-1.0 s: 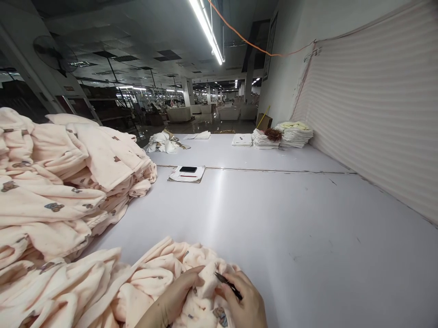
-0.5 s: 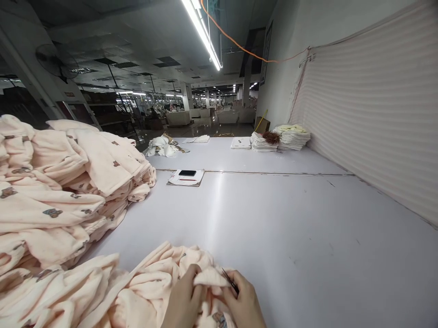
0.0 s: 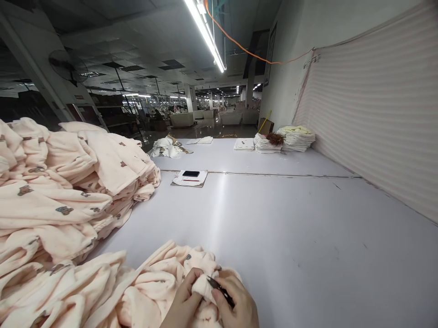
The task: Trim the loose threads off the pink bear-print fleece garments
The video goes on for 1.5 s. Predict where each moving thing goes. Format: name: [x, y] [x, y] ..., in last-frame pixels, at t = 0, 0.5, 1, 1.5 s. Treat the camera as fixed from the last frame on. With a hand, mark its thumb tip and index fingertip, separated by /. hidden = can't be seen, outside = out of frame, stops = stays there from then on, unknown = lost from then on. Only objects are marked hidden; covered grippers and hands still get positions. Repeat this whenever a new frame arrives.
black thread snips: [222, 292] [228, 294] [226, 311] outside
pink bear-print fleece garment: [174, 284] [173, 289] [172, 291] [166, 305]
left hand: [207, 283]/[207, 282] [206, 303]/[209, 308] [203, 287]/[201, 286] [195, 303]/[200, 296]
right hand: [215, 289]/[211, 281] [226, 289]/[220, 282] unknown

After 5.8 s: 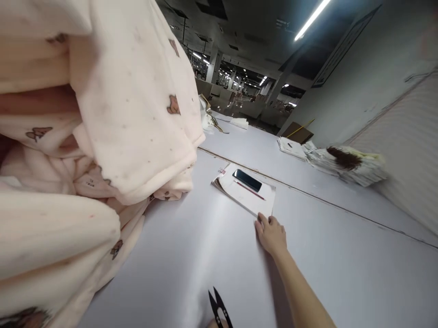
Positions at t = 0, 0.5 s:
white paper notepad: [245, 190] [275, 301]
black smartphone: [247, 179] [289, 271]
red pencil: [250, 190] [275, 288]
right hand: [258, 220]/[260, 213] outside/[286, 315]

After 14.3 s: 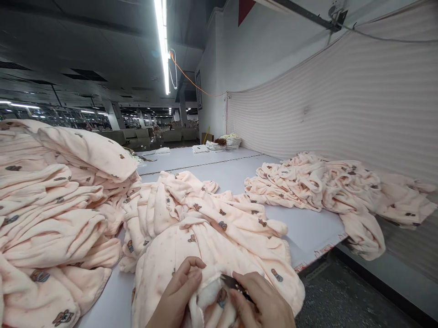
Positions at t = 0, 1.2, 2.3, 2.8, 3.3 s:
black thread snips: hidden [241, 278] [270, 279] [251, 284] [247, 267]
pink bear-print fleece garment: [195, 278] [197, 274] [208, 272] [204, 267] [203, 268]
left hand: [202, 269]/[203, 269] [215, 264]/[214, 260] [243, 276]/[240, 279] [231, 276]/[239, 271] unknown

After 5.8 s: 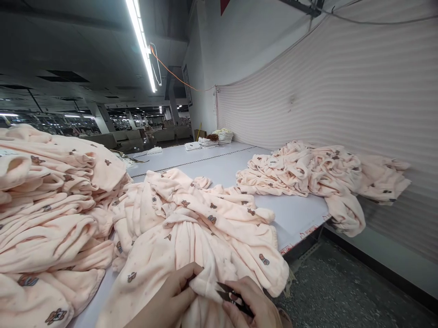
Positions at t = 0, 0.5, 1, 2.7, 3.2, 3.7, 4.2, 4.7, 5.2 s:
black thread snips: [234, 299] hidden hidden [224, 261] [202, 262] [194, 269] [194, 269] [204, 259] [195, 266]
pink bear-print fleece garment: [181, 269] [179, 265] [176, 265] [176, 268] [166, 264] [159, 262] stops
left hand: [203, 287]/[207, 293] [203, 284]/[203, 289] [198, 273]/[205, 278] [187, 286]/[192, 284] [181, 261]/[181, 263] [174, 257]/[172, 258] [172, 260]/[169, 261] [174, 253]/[179, 261] [170, 247]/[182, 254]

